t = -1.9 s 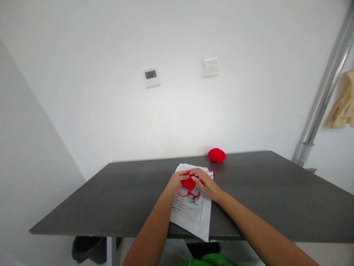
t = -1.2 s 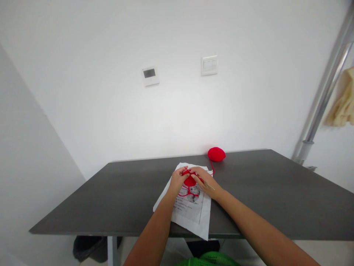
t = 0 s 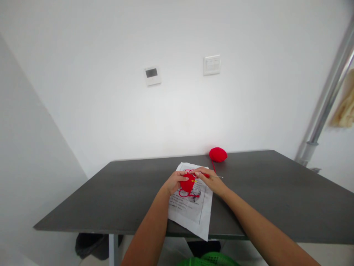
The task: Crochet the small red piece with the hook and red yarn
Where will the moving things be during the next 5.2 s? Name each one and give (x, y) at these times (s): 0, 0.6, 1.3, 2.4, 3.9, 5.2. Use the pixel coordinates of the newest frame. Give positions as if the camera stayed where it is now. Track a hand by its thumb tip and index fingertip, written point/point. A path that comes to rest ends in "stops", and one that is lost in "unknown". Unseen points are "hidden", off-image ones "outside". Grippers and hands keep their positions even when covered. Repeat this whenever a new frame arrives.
small red crochet piece: (188, 183) (184, 182) (182, 180) (176, 181) (182, 182) (185, 182)
left hand: (190, 179)/(193, 176) (190, 176)/(190, 166) (188, 175)/(187, 162) (183, 178)/(189, 171) (187, 179)/(190, 172) (189, 177)/(190, 165)

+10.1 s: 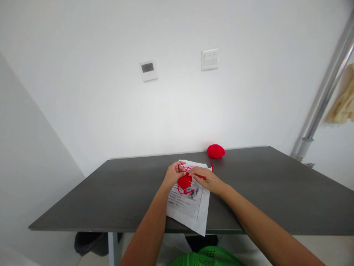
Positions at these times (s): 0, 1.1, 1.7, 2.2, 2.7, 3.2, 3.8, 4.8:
red-handled crochet hook: (202, 177) (201, 180) (198, 180) (200, 175) (201, 174) (205, 169) (203, 172) (197, 178)
left hand: (186, 174)/(185, 165) (188, 169)/(185, 160) (189, 171)/(184, 158) (186, 172)/(183, 159) (185, 173)/(184, 160) (186, 174)/(185, 164) (188, 177)/(189, 165) (187, 167)/(187, 162)

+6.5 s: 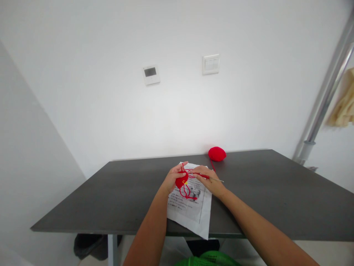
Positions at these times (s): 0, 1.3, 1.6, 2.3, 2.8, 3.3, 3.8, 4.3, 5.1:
left hand: (187, 175)/(188, 162) (183, 180)/(189, 171) (182, 180)/(188, 172) (189, 179)/(191, 168) (190, 176)/(189, 167) (188, 175)/(188, 168) stops

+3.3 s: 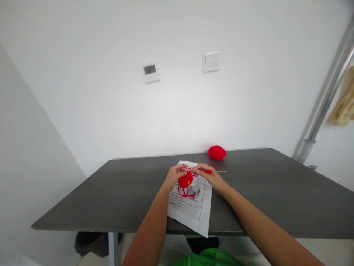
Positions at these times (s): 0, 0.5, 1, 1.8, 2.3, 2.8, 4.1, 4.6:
red-handled crochet hook: (207, 171) (208, 173) (205, 174) (201, 177) (206, 170) (203, 175) (210, 169) (209, 171)

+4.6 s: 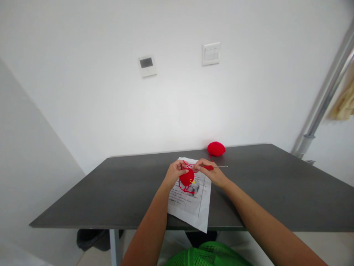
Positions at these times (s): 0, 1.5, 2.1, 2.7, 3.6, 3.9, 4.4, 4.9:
red-handled crochet hook: (209, 168) (201, 171) (200, 174) (198, 176) (202, 168) (201, 171) (205, 165) (204, 167)
left hand: (190, 171)/(188, 165) (186, 171)/(186, 168) (188, 168)/(185, 159) (186, 165)/(185, 159) (184, 168)/(183, 160) (184, 169)/(183, 162) (185, 170)/(184, 164) (186, 171)/(187, 164)
right hand: (197, 166)/(195, 170) (192, 169)/(192, 173) (192, 173)/(187, 169) (192, 174)/(185, 171) (193, 167)/(190, 168) (194, 171)/(189, 172) (196, 167)/(194, 167) (195, 167)/(192, 167)

